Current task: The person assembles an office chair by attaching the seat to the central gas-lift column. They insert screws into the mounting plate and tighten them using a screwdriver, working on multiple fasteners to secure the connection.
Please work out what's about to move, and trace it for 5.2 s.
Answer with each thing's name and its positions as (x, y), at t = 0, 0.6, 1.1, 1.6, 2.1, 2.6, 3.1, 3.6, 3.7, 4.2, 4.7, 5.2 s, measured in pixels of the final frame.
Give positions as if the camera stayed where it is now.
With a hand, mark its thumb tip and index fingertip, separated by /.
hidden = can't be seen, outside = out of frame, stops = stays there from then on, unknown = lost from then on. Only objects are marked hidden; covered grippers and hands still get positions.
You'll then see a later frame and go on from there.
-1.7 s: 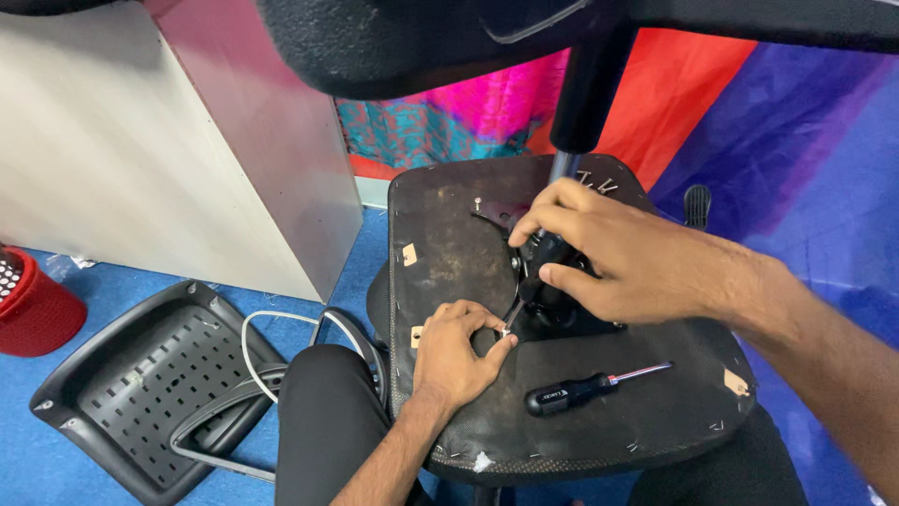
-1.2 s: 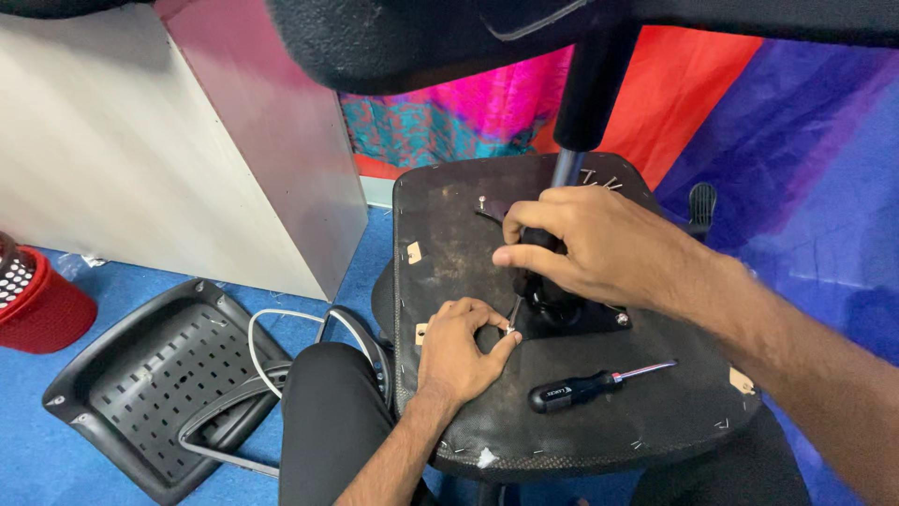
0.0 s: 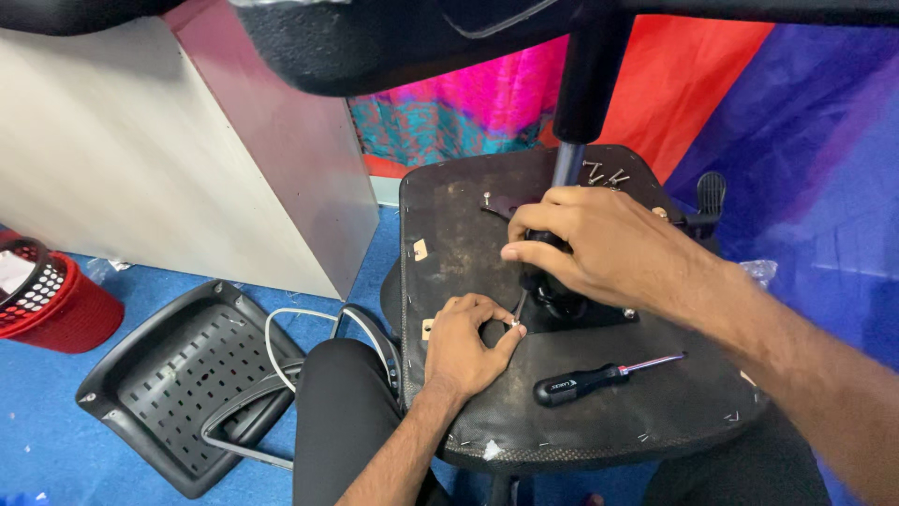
right hand: (513, 263)/(519, 242) (521, 268)/(527, 240) (516, 256)/(514, 242) (519, 270)/(526, 242) (508, 259)/(505, 230) (505, 261)/(494, 216) (520, 257)/(513, 222) (525, 264)/(509, 227) (520, 268)/(519, 237) (513, 260)/(504, 225) (522, 260)/(518, 223) (529, 256)/(521, 226)

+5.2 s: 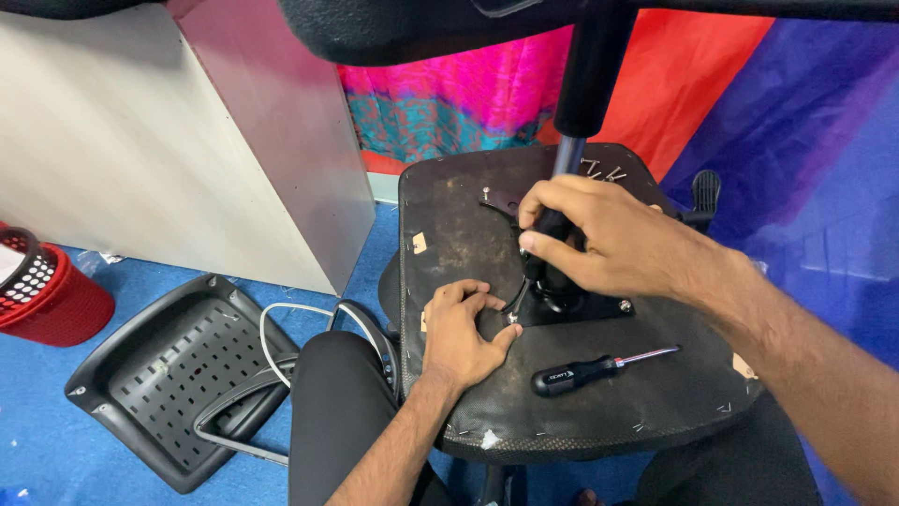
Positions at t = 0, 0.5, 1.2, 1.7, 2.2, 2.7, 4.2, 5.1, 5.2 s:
black-handled screwdriver: (538, 257) (533, 252) (540, 251) (598, 227) (700, 248) (691, 253) (676, 244) stops
right hand: (528, 251)/(521, 221) (519, 252)/(513, 231) (521, 271)/(498, 227) (597, 201)/(606, 197) (700, 228)/(707, 218) (691, 236)/(698, 226) (667, 233)/(663, 206) (667, 233)/(662, 202) (680, 237)/(675, 206)

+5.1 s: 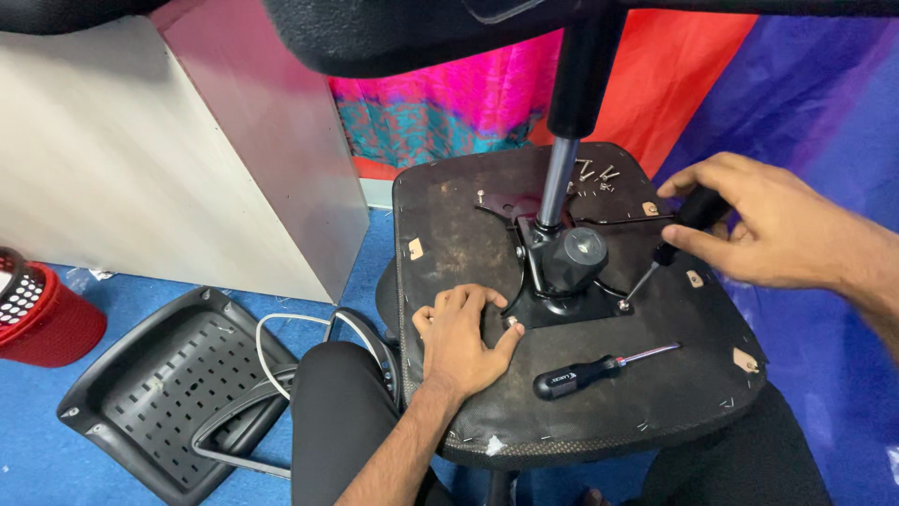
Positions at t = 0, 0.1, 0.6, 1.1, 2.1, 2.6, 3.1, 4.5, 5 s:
black-handled screwdriver: (674, 240) (677, 239) (676, 243) (672, 241) (670, 245) (665, 246) (671, 257) (655, 246) (665, 251)
right hand: (663, 230)/(657, 199) (676, 234)/(670, 202) (662, 229)/(668, 211) (671, 227)/(669, 204) (662, 230)/(663, 199) (663, 232)/(667, 208) (662, 241)/(666, 223) (650, 227)/(661, 198) (660, 237)/(668, 200)

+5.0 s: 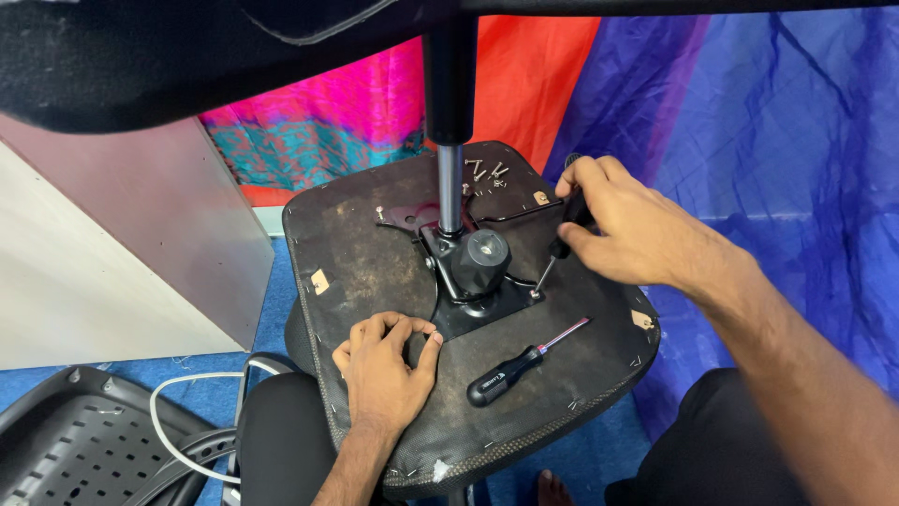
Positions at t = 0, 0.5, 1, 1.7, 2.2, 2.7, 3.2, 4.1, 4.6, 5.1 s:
right hand: (558, 225)/(559, 189) (551, 227)/(553, 187) (544, 217)/(538, 185) (540, 213)/(544, 188) (548, 220)/(541, 185) (537, 218)/(537, 187) (552, 214)/(558, 196) (540, 214)/(563, 189) (549, 222)/(553, 195) (552, 227)/(543, 190)

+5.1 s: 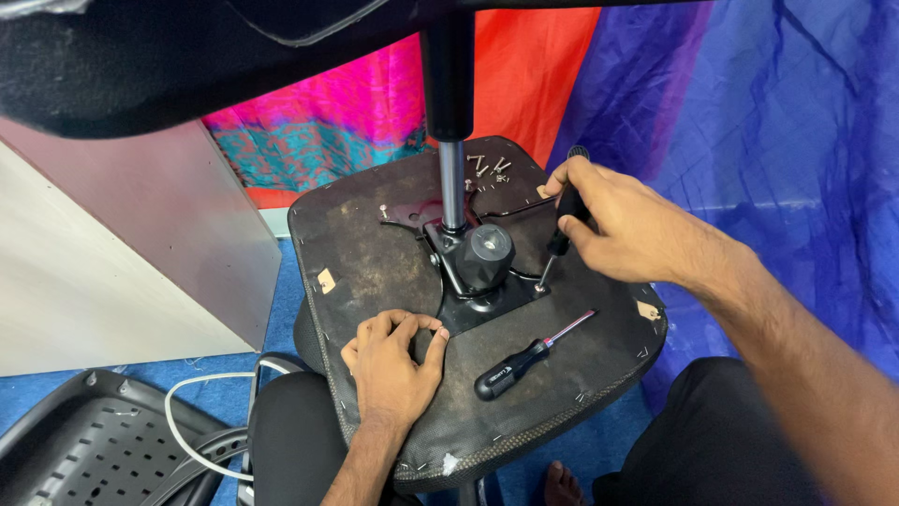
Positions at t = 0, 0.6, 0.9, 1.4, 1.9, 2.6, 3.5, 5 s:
right hand: (555, 222)/(546, 184) (553, 223)/(545, 183) (548, 225)/(542, 192) (560, 230)/(552, 190) (559, 224)/(570, 179) (550, 215)/(555, 179) (542, 216)/(539, 175) (543, 222)/(542, 213)

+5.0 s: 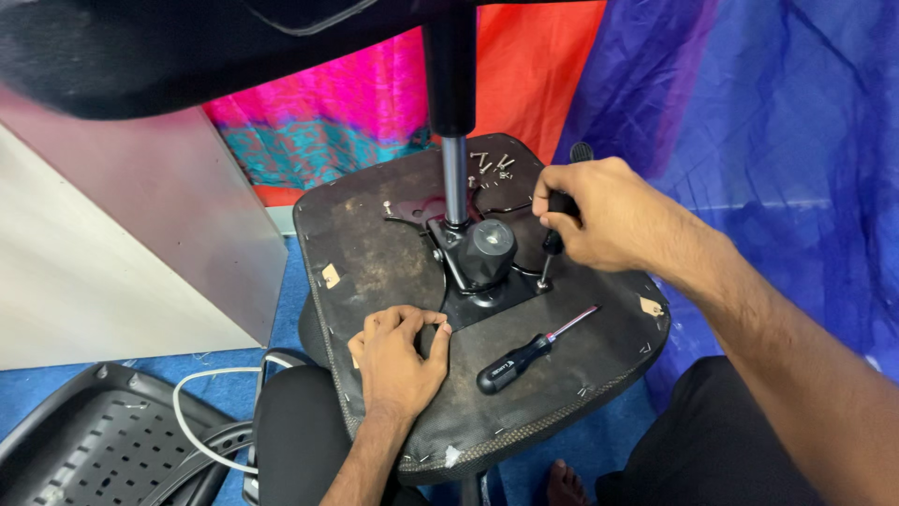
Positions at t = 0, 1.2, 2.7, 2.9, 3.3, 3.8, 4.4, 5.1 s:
black-handled screwdriver: (555, 233) (516, 242) (462, 262) (464, 263) (461, 262) (461, 263) (457, 260) (459, 270)
right hand: (546, 219)/(546, 209) (517, 221)/(523, 199) (439, 238)/(447, 226) (446, 245)/(440, 232) (448, 260)/(443, 231) (440, 257)/(449, 236) (453, 258)/(439, 223) (441, 260)/(448, 243)

